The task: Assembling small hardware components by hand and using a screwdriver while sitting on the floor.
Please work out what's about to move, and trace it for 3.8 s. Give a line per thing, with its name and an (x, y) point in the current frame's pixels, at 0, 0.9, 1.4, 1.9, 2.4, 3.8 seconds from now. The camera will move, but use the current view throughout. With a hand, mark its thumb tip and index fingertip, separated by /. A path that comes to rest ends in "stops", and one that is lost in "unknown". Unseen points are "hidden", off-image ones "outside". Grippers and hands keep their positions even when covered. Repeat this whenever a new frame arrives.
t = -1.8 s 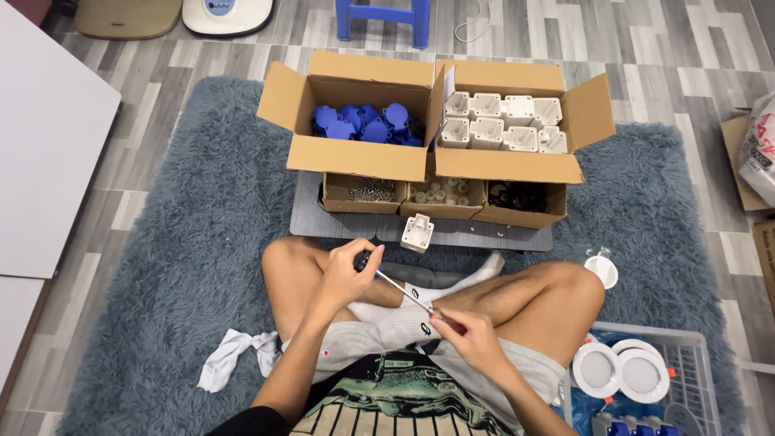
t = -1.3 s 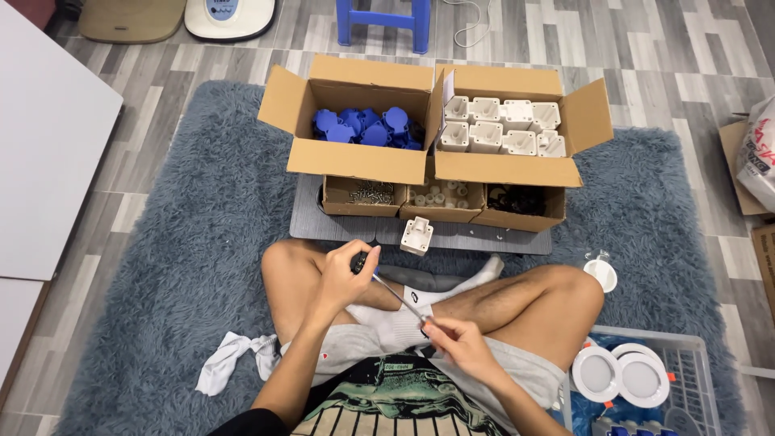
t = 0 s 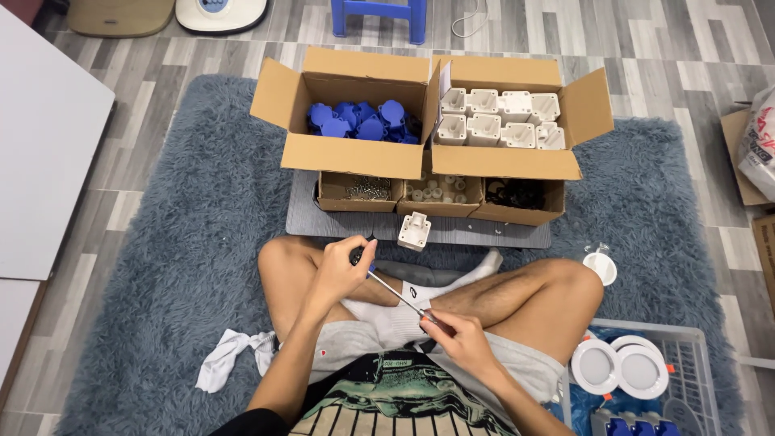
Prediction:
orange-handled screwdriver: (413, 306) (409, 281) (400, 280) stops
blue socket with flip lid and black back: (361, 257) (381, 280) (387, 288) (407, 303) (409, 310) (417, 293)
left hand: (373, 246)/(371, 256) (399, 301)/(395, 267) (385, 268)/(403, 274) (404, 278)/(418, 288) (403, 282)/(417, 313) (422, 311)/(425, 276)
right hand: (425, 326)/(423, 316) (424, 311)/(424, 285) (412, 306)/(413, 277) (394, 317)/(408, 280) (443, 293)/(424, 294) (420, 297)/(423, 274)

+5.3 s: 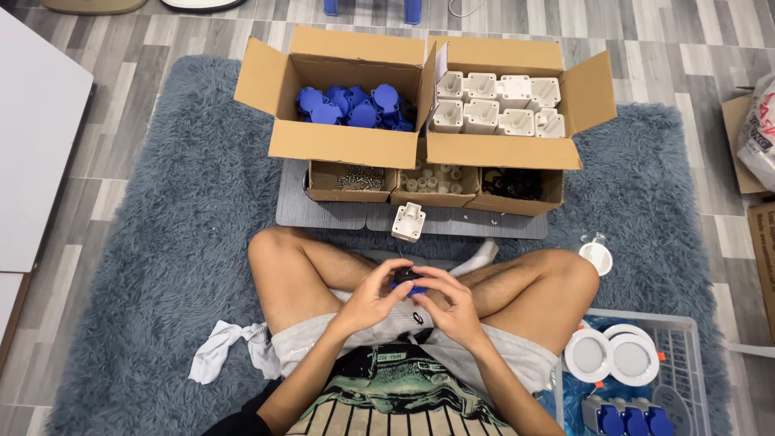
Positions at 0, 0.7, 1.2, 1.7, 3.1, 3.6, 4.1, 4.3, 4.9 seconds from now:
blue socket with flip lid and black back: (407, 281) (409, 281) (407, 278) (405, 282) (394, 187) (384, 119) hidden hidden hidden
left hand: (409, 285)/(411, 263) (416, 299)/(415, 270) (410, 287)/(413, 264) (407, 293)/(413, 271) (405, 197)/(400, 167) (383, 133)/(372, 106) (375, 204)/(373, 193) (379, 221)/(371, 202) (416, 234)/(392, 200)
right hand: (413, 297)/(411, 283) (419, 290)/(419, 268) (421, 289)/(419, 277) (438, 293)/(436, 279) unknown

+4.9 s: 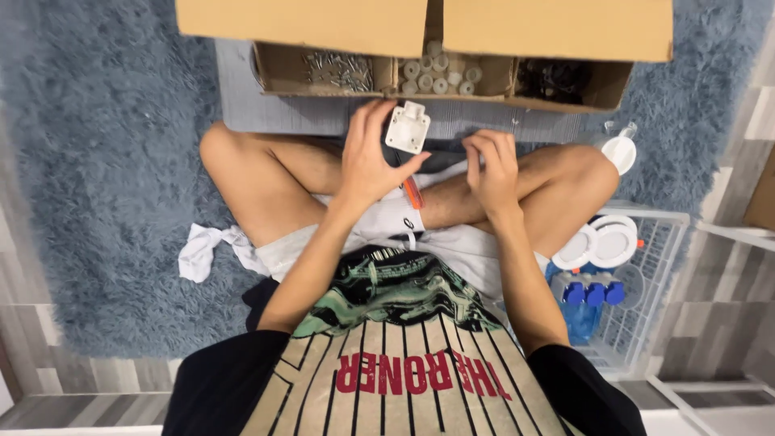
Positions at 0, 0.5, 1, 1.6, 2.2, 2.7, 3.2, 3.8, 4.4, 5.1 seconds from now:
white plastic socket housing: (407, 128) (410, 145) (408, 151) (405, 152) (411, 153) (415, 148) (407, 161) stops
left hand: (428, 154)/(395, 103) (426, 167)/(403, 125) (422, 168)/(407, 127) (412, 175)/(400, 137) (418, 173)/(410, 135) (424, 174)/(414, 134) (415, 182)/(411, 139) stops
right hand: (467, 140)/(463, 139) (453, 140)/(450, 138) (453, 152)/(450, 152) (360, 380)/(359, 379) (401, 367)/(405, 367) (443, 162)/(439, 159) (417, 151)/(413, 147) stops

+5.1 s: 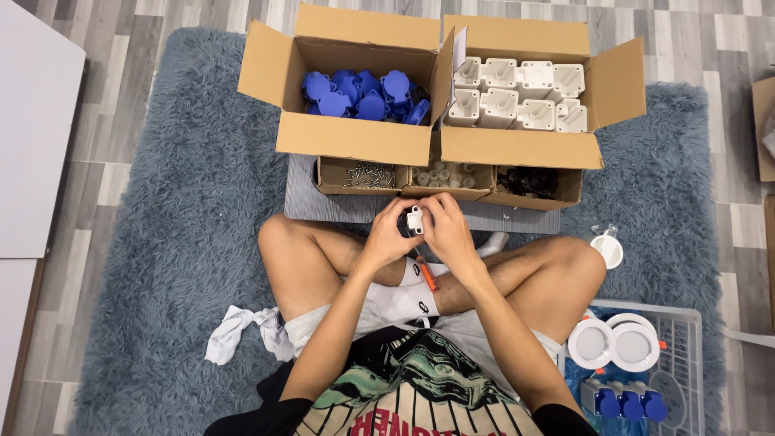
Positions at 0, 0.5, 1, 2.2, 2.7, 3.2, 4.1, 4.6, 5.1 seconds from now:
white plastic socket housing: (415, 222) (417, 220) (415, 219) (418, 215) (418, 214) (428, 205) (423, 212) stops
right hand: (426, 210)/(419, 208) (426, 208)/(420, 206) (426, 208)/(421, 206) (427, 204)/(421, 201) (431, 203)/(424, 201) (446, 213)/(440, 212) (439, 221)/(434, 220) stops

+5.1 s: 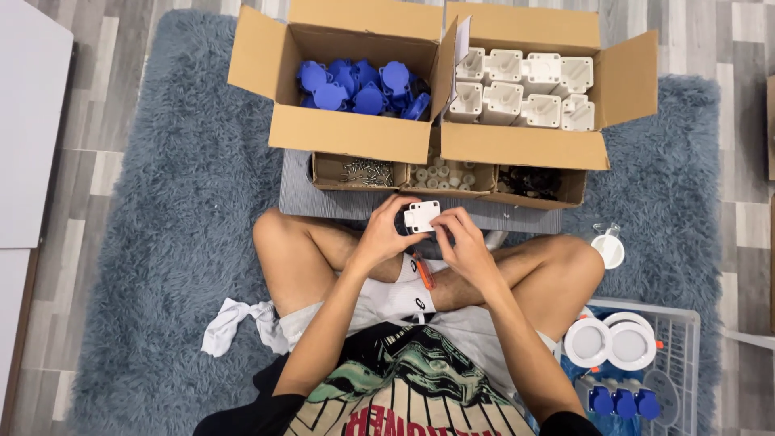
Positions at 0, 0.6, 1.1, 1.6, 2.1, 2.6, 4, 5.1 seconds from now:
white plastic socket housing: (421, 217) (420, 220) (422, 221) (424, 218) (425, 219) (402, 233) (400, 241) (387, 255)
left hand: (424, 239)/(420, 204) (423, 242)/(419, 205) (424, 241)/(421, 206) (427, 241)/(421, 207) (430, 239)/(423, 205) (412, 254)/(405, 212) (410, 267)/(415, 225) (371, 232)/(400, 229)
right hand: (438, 227)/(433, 227) (437, 230)/(431, 230) (436, 229)/(431, 229) (437, 231)/(433, 229) (449, 222)/(444, 219) (452, 228)/(449, 221) (408, 252)/(401, 253) (433, 220)/(424, 217)

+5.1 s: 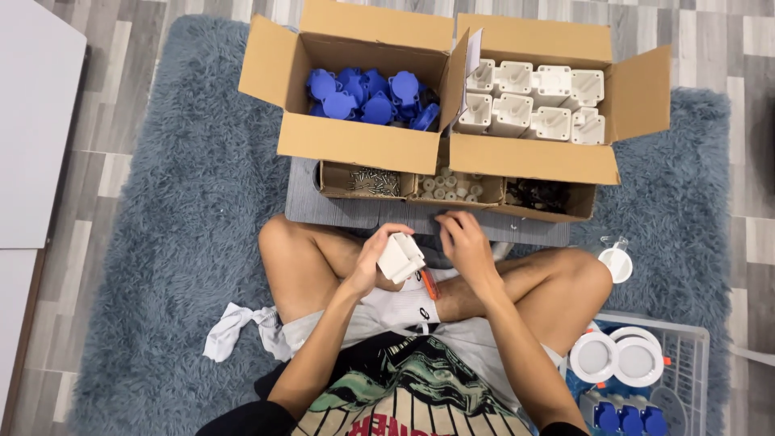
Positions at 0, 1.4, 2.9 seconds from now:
white plastic socket housing: (400, 257) (430, 243) (426, 249)
left hand: (384, 234)/(413, 231) (418, 262)/(414, 218) (421, 262)/(424, 227)
right hand: (446, 224)/(437, 220) (430, 267)/(439, 216) (431, 273)/(437, 227)

